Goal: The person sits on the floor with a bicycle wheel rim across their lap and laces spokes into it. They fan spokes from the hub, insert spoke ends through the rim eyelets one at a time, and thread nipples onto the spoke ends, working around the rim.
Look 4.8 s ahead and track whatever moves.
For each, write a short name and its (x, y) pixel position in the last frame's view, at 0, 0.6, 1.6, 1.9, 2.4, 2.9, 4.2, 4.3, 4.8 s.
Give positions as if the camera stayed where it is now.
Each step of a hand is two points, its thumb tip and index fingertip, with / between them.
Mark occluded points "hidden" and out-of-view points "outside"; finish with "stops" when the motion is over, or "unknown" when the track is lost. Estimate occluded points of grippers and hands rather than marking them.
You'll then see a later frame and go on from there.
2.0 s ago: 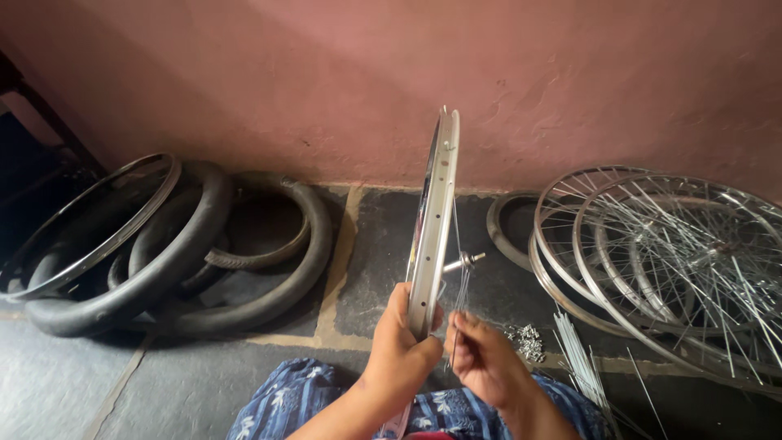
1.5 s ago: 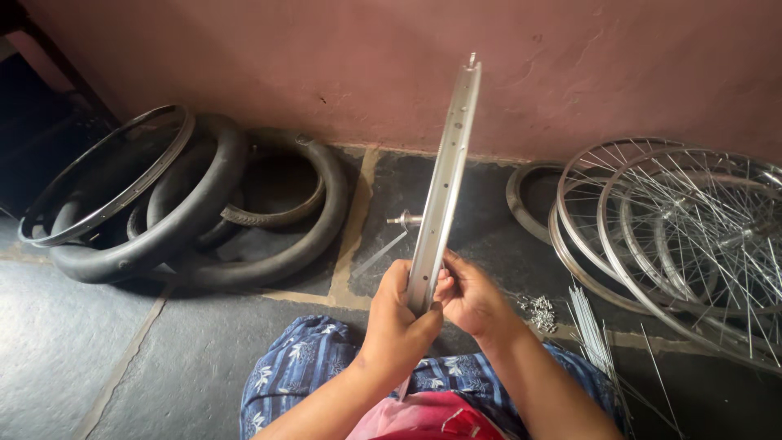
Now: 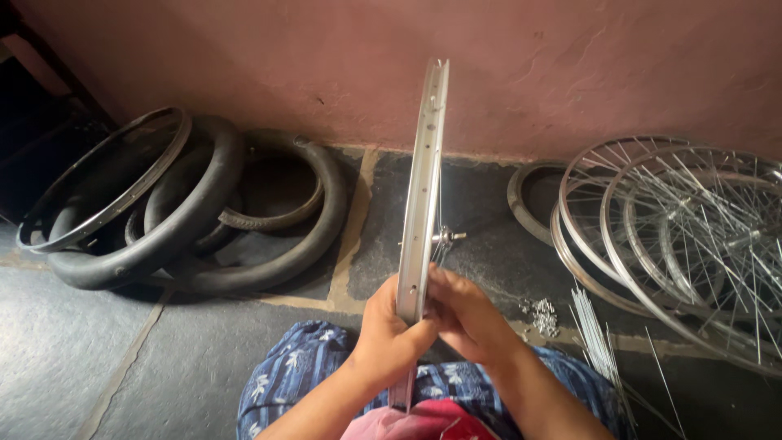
silver wheel rim with hub: (423, 202) (428, 185) (437, 194) (436, 199) (435, 197) (443, 203) stops
small silver spoke nipple: hidden hidden (483, 266) (419, 287) (412, 289) (425, 294) (430, 301) stops
left hand: (431, 315)/(433, 290) (430, 297)/(435, 267) (438, 301)/(438, 268) (436, 305)/(439, 265) (444, 303)/(435, 268) (444, 306)/(442, 280) (451, 317)/(451, 286) (447, 318)/(449, 285) (449, 322)/(451, 297)
right hand: (433, 281)/(423, 287) (535, 294)/(551, 303) (487, 276)/(484, 265) (419, 288)/(421, 278) (426, 298)/(416, 279) (413, 298)/(428, 287) (428, 316)/(468, 273) (428, 308)/(449, 272) (426, 304)/(462, 282)

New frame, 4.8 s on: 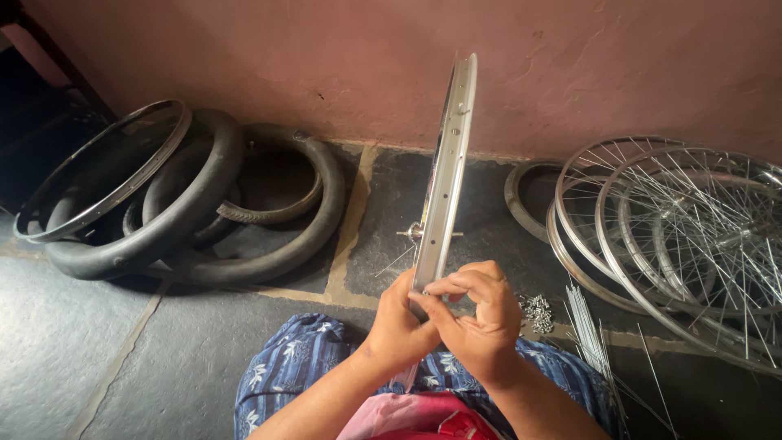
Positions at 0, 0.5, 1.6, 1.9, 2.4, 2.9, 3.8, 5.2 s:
silver wheel rim with hub: (445, 193) (448, 193) (437, 196) (435, 198) (432, 179) (434, 170) (439, 195) (463, 190)
thin metal spoke: hidden hidden hidden hidden (444, 281) (451, 265) hidden hidden
left hand: (444, 311)/(447, 287) (444, 314)/(440, 281) (427, 316)/(430, 288) (424, 327)/(430, 295) (429, 220)/(418, 180) (418, 279)/(419, 258) (445, 277)/(429, 262) (444, 310)/(447, 264)
right hand: (421, 292)/(457, 270) (423, 304)/(437, 272) (466, 252)/(473, 254) (435, 244)/(444, 256) (437, 257)/(446, 264) (445, 256)/(443, 268) (445, 241)/(429, 239) (530, 306)/(541, 293)

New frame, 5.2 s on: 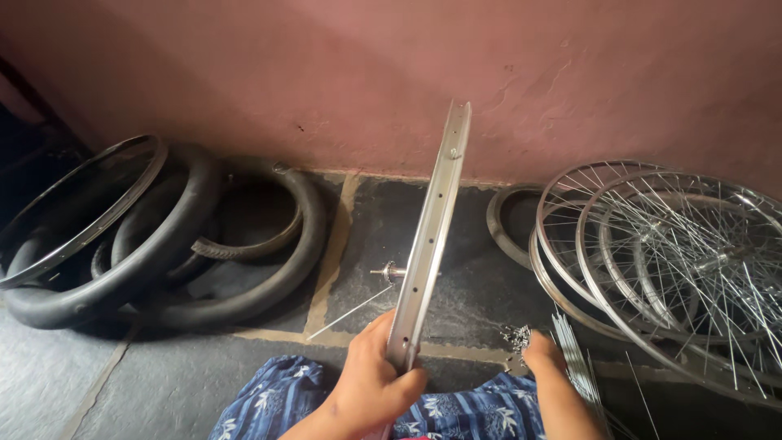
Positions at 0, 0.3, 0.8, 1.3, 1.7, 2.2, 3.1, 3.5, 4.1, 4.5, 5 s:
silver wheel rim with hub: (431, 238) (426, 226) (419, 224) (424, 224) (422, 223) (421, 225) (419, 228) (415, 224) (432, 236) (428, 241) (420, 242)
small silver spoke nipple: hidden hidden hidden hidden hidden hidden hidden hidden (439, 330) (403, 340) (390, 347)
left hand: (414, 370)/(417, 317) (415, 355)/(418, 330) (413, 347)/(413, 324) (416, 343)/(412, 321) (413, 346)/(414, 322) (414, 346)/(416, 321) (412, 346)/(413, 323) (408, 345)/(414, 321) (422, 347)/(423, 311) (414, 355)/(418, 320) (417, 356)/(414, 328)
right hand: (515, 342)/(525, 327) (524, 321)/(534, 326) (531, 319)/(533, 334) (509, 324)/(516, 321) (512, 316)/(515, 326) (515, 320)/(517, 332) (508, 318)/(514, 324) (514, 315)/(515, 324) (443, 332)/(449, 323) (411, 346)/(407, 334) (404, 355)/(397, 350)

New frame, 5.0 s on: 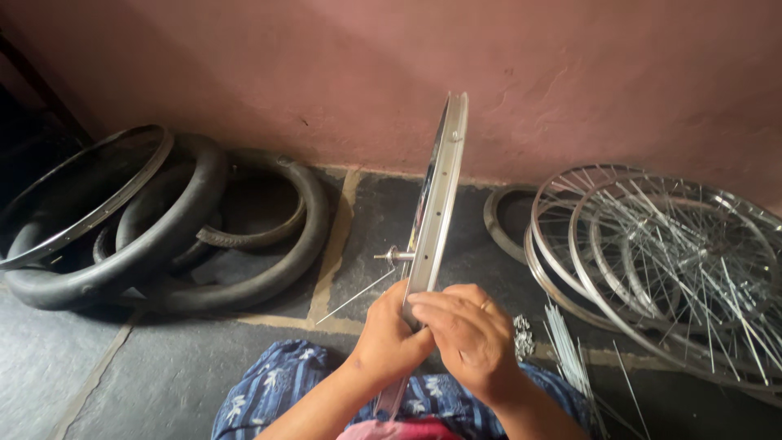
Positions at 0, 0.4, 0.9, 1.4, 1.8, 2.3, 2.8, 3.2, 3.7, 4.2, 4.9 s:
silver wheel rim with hub: (436, 220) (434, 219) (436, 222) (432, 221) (431, 222) (418, 224) (418, 227) (421, 208) (434, 199) (424, 222) (434, 226)
thin metal spoke: hidden hidden hidden hidden hidden hidden hidden (420, 303) (438, 276) hidden hidden
small silver spoke nipple: (414, 307) (416, 307) (417, 311) (415, 313) (414, 315) (398, 320) (398, 330) hidden hidden hidden hidden
left hand: (433, 322)/(429, 299) (432, 325)/(430, 295) (436, 327)/(438, 306) (432, 326)/(431, 301) (432, 331)/(433, 309) (412, 341)/(413, 316) (410, 350)/(411, 327) (419, 231)/(407, 186) (425, 290)/(420, 273) (439, 284)/(421, 272) (441, 292)/(415, 291)
right hand: (426, 315)/(423, 307) (414, 319)/(437, 281) (417, 315)/(448, 281) (414, 320)/(430, 291) (413, 321)/(435, 293) (451, 298)/(467, 288) (412, 274)/(418, 282) (416, 279)/(418, 285) (437, 293)/(431, 298) (440, 275)/(430, 275) (438, 268)/(426, 269)

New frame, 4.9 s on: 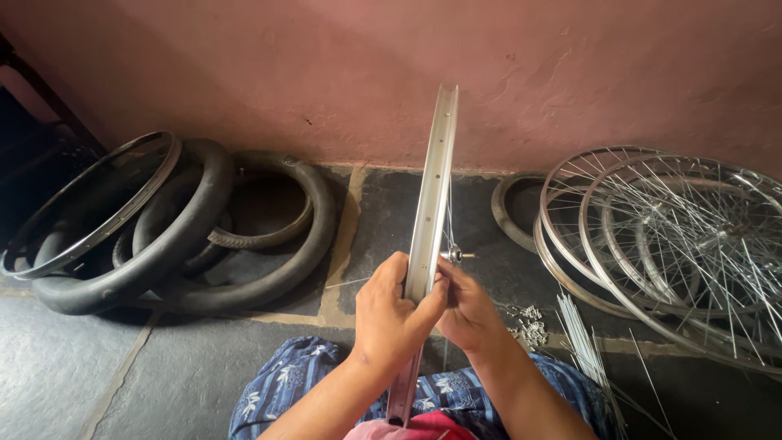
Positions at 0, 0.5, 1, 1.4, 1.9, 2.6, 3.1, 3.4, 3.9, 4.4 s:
silver wheel rim with hub: (433, 214) (432, 213) (420, 199) (416, 195) (414, 195) (428, 214) (434, 214) stops
small silver spoke nipple: hidden hidden hidden hidden hidden (418, 280) (420, 285) (421, 289) (424, 293) (425, 299)
left hand: (441, 280)/(416, 281) (432, 299)/(429, 281) (422, 281)/(422, 265) (419, 274)/(422, 258) (418, 269)/(417, 255) (431, 302)/(429, 271) (437, 308)/(432, 279) (441, 308)/(436, 282) stops
right hand: (442, 259)/(430, 260) (433, 272)/(415, 276) (530, 323)/(534, 307) (532, 292)/(535, 309) (527, 286)/(524, 288) (426, 282)/(426, 263) (428, 295)/(413, 276) (425, 299)/(419, 266) (422, 303)/(447, 264) (423, 309)/(438, 271)

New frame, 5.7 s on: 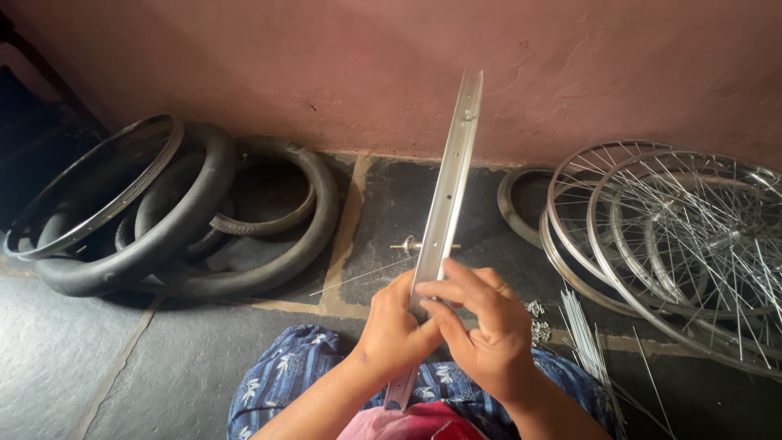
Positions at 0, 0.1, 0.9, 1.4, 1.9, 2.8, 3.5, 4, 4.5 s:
silver wheel rim with hub: (446, 208) (446, 207) (410, 213) (424, 184) (416, 204) (418, 210) (443, 202) (445, 186) (445, 187)
small silver spoke nipple: (425, 297) (424, 295) (382, 277) hidden hidden hidden hidden hidden hidden
left hand: (446, 313)/(445, 288) (446, 311)/(443, 285) (398, 300)/(404, 282) (419, 274)/(410, 239) (417, 289)/(407, 258) (424, 299)/(409, 281) (434, 303)/(432, 283) (437, 287)/(436, 270) (439, 286)/(432, 274)
right hand: (424, 303)/(450, 263) (427, 301)/(453, 271) (418, 252)/(428, 261) (423, 280)/(418, 288) (443, 284)/(438, 289) (426, 257)/(415, 261) (509, 302)/(518, 288) (538, 286)/(540, 302) (532, 291)/(537, 307)

